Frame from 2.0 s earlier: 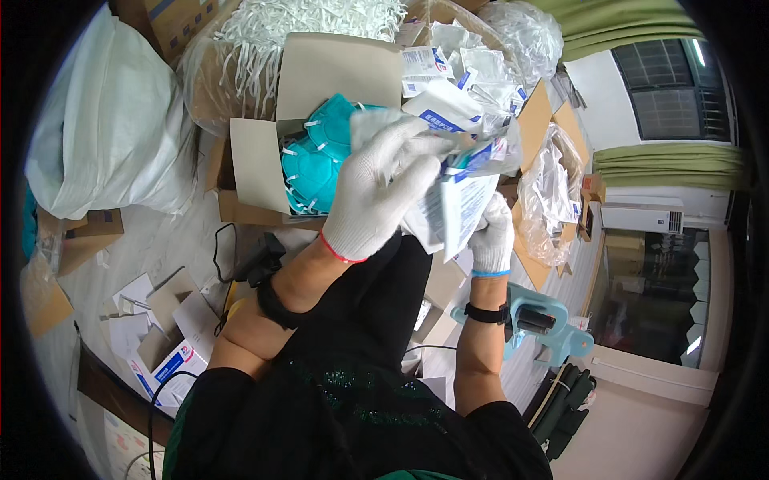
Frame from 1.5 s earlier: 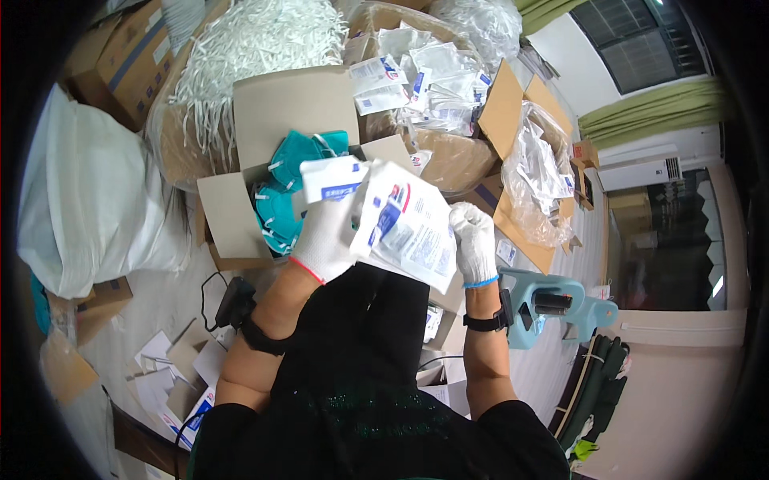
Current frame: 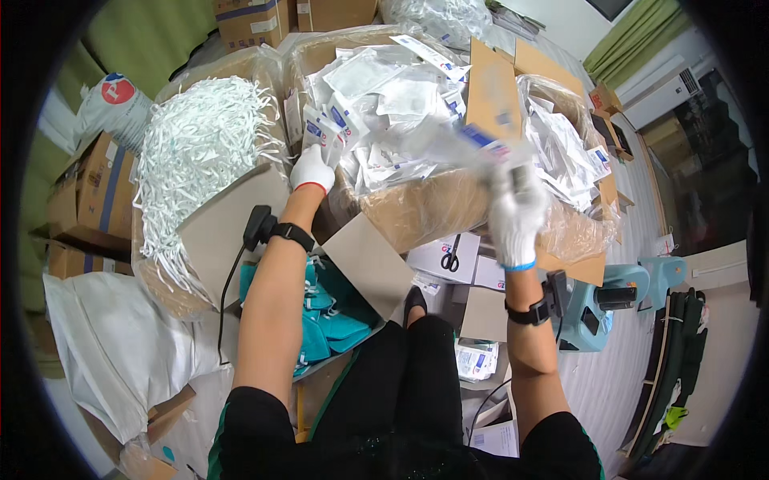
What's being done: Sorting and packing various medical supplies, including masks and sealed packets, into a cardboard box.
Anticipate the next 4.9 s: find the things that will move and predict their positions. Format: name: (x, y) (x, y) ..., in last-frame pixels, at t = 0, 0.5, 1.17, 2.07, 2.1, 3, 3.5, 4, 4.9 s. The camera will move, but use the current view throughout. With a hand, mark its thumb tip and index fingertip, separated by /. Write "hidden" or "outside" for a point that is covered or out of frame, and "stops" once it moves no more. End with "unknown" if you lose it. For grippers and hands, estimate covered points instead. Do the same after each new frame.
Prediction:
empty white and blue mask wrappers: (463, 144) (405, 121) hidden hidden hidden hidden hidden hidden hidden
empty printed mask wrapper: (333, 126) (377, 71) hidden hidden hidden hidden hidden hidden hidden
bunch of white and clear mask packets: (476, 360) (476, 360) (476, 360) (463, 364) (464, 363) (416, 396) (377, 367) (325, 315) (335, 311)
left hand: (335, 163)/(321, 149) (368, 109)/(370, 87) (375, 179)/(376, 170) (336, 198)/(338, 181) (344, 211)/(348, 193) (423, 380)/(407, 378) (313, 355)/(321, 357) (273, 308)/(285, 308) (264, 311)/(268, 302)
right hand: (495, 170)/(491, 169) (404, 144)/(404, 132) (510, 325)/(507, 321) (481, 365)/(486, 365) (485, 367)/(488, 366) (438, 340)/(430, 345) (464, 272)/(435, 278) (359, 344)/(379, 324) (379, 291)/(385, 290)

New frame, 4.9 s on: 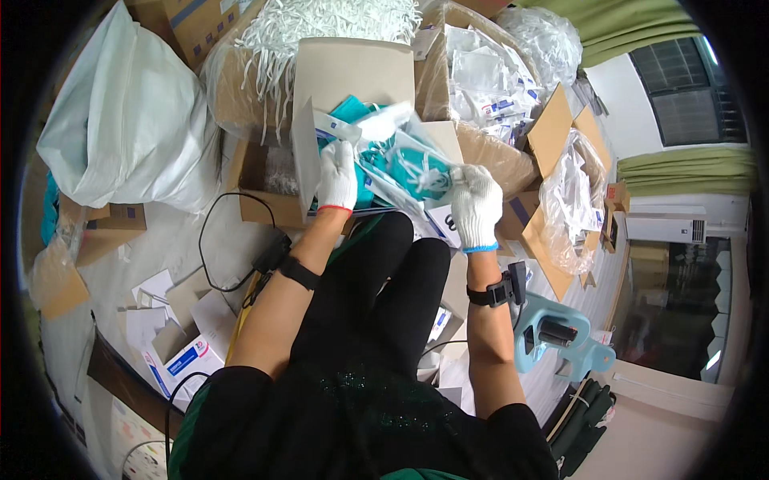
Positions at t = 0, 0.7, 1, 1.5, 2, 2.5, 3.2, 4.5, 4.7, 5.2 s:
bunch of white and clear mask packets: (408, 172) (434, 159) (424, 166) (490, 167) (478, 173) (458, 173) (431, 156) hidden hidden hidden
clear packet for a teal mask: hidden (382, 226) (382, 226) (382, 226) (382, 226) (382, 226) (382, 226) (393, 221) (397, 226) (516, 189)
teal mask with white straps: (418, 172) (434, 160) (422, 168) (372, 135) (337, 132) (337, 132) (337, 132) hidden hidden hidden
left hand: (345, 140)/(336, 143) (403, 132)/(409, 126) (405, 143)/(411, 141) (355, 124)/(352, 115) (434, 145)/(425, 137) (417, 162)/(424, 158) (423, 169)/(424, 149) (366, 195)/(364, 189) (373, 210)/(365, 198) (340, 149)/(341, 139)
right hand: (467, 167)/(465, 171) (478, 171)/(472, 173) (466, 174)/(464, 175) (524, 185)/(516, 189) (500, 186)/(496, 188) (492, 185)/(484, 190) (474, 186)/(468, 191) (425, 225)/(420, 229) (426, 227)/(421, 230) (530, 215)/(525, 218)

